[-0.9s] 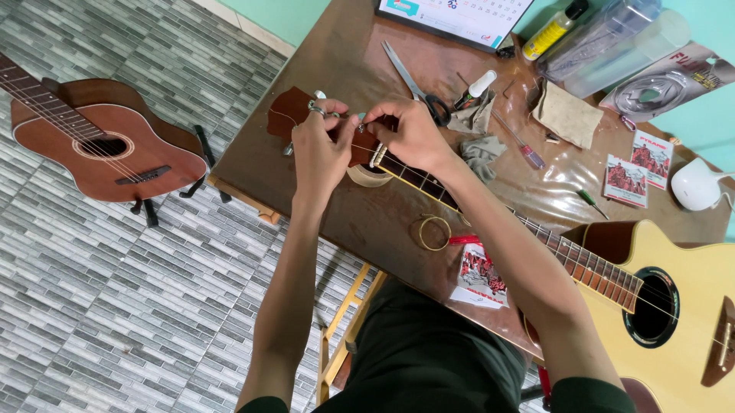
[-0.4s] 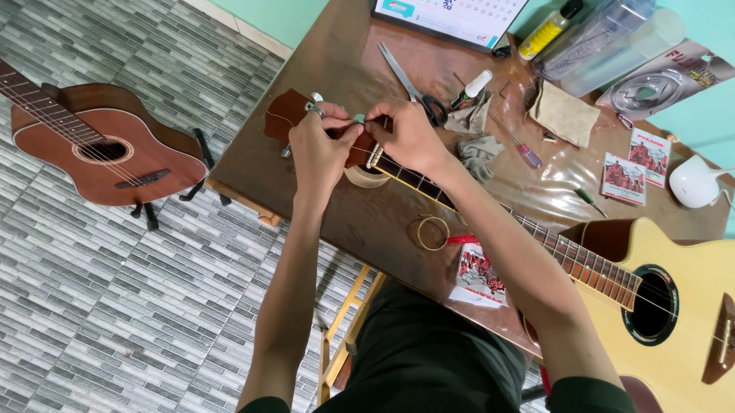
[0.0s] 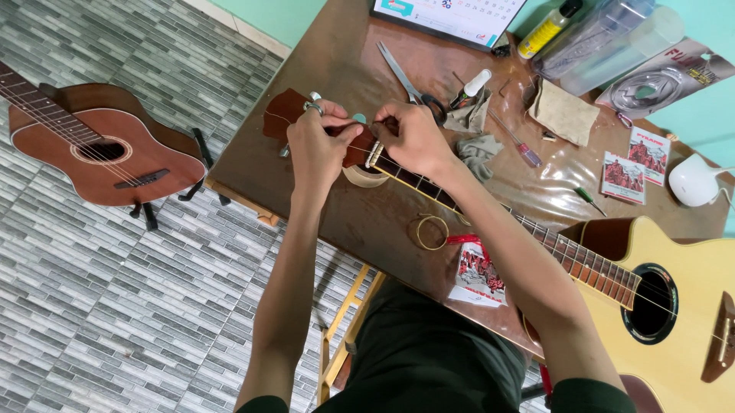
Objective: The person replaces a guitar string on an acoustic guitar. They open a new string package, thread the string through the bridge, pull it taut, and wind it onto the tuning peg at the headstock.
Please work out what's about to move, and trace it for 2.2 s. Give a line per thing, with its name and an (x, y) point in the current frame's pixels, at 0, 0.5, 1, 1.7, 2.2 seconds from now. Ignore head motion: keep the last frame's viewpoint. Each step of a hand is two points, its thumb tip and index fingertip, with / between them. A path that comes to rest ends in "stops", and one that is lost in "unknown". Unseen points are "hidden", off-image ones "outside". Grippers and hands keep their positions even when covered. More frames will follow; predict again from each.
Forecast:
right hand: (379, 126)/(375, 123) (386, 131)/(380, 129) (386, 131)/(380, 129) (359, 128)/(356, 122) (360, 128)/(364, 123)

